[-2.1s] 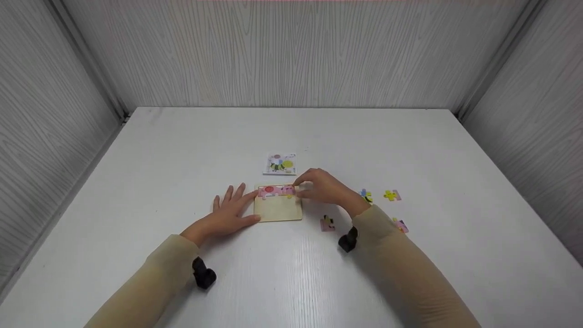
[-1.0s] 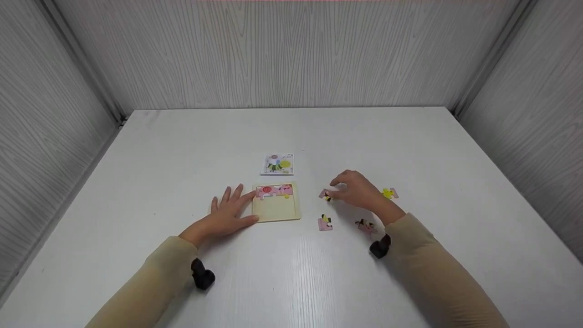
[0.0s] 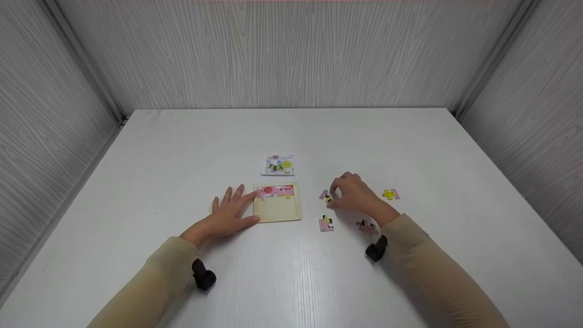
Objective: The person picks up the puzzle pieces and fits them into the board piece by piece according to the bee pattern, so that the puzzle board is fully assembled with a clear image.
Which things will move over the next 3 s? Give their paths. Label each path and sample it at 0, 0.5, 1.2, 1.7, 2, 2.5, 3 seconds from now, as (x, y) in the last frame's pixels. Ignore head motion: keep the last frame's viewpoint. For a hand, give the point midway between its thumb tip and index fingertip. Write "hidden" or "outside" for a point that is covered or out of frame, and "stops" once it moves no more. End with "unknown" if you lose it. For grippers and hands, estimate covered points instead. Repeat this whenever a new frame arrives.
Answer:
pink puzzle piece with bee tail: (326, 196) (326, 195) (320, 193) (311, 195) (305, 195) (293, 196) (280, 196)
right hand: (326, 196) (326, 195) (319, 190) (310, 191) (303, 191) (290, 191) (279, 192)

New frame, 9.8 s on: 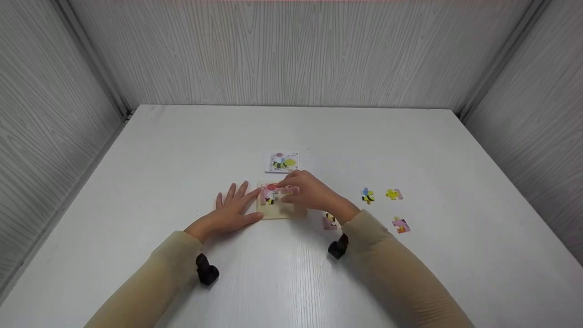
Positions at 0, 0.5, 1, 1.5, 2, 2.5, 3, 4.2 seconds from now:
puzzle piece with blue wing and bee stripes: (367, 195) (367, 195) (367, 195) (367, 195) (367, 195) (368, 196) (367, 195) (336, 194)

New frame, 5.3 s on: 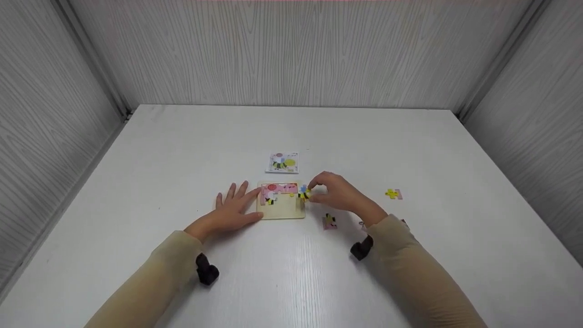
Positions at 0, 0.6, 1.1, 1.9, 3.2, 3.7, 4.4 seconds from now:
puzzle piece with blue wing and bee stripes: (304, 193) (286, 195) (280, 196) stops
right hand: (305, 190) (287, 192) (280, 193) (280, 195) (277, 195) stops

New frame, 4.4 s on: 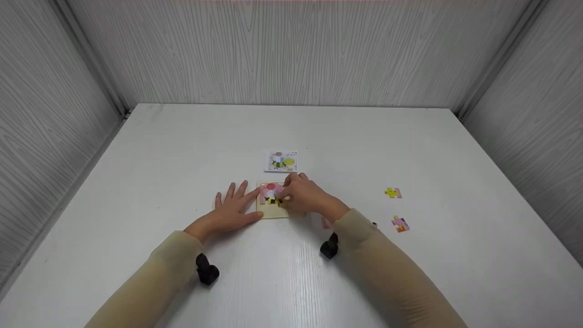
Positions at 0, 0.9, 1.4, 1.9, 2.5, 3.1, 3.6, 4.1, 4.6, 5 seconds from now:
right hand: (275, 197) (283, 190) (298, 182) (315, 180) (342, 177) (372, 177) (392, 183) (393, 189) (394, 190) (388, 189)

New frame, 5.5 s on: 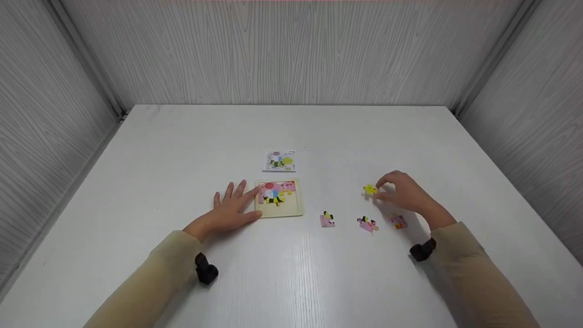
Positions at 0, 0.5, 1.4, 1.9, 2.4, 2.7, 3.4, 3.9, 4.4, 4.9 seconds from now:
puzzle piece with yellow bee face: (372, 190) (354, 190) (321, 196) (305, 195) (293, 196) (288, 196) stops
right hand: (372, 187) (355, 189) (323, 195) (306, 194) (294, 194) (290, 193) (289, 193) stops

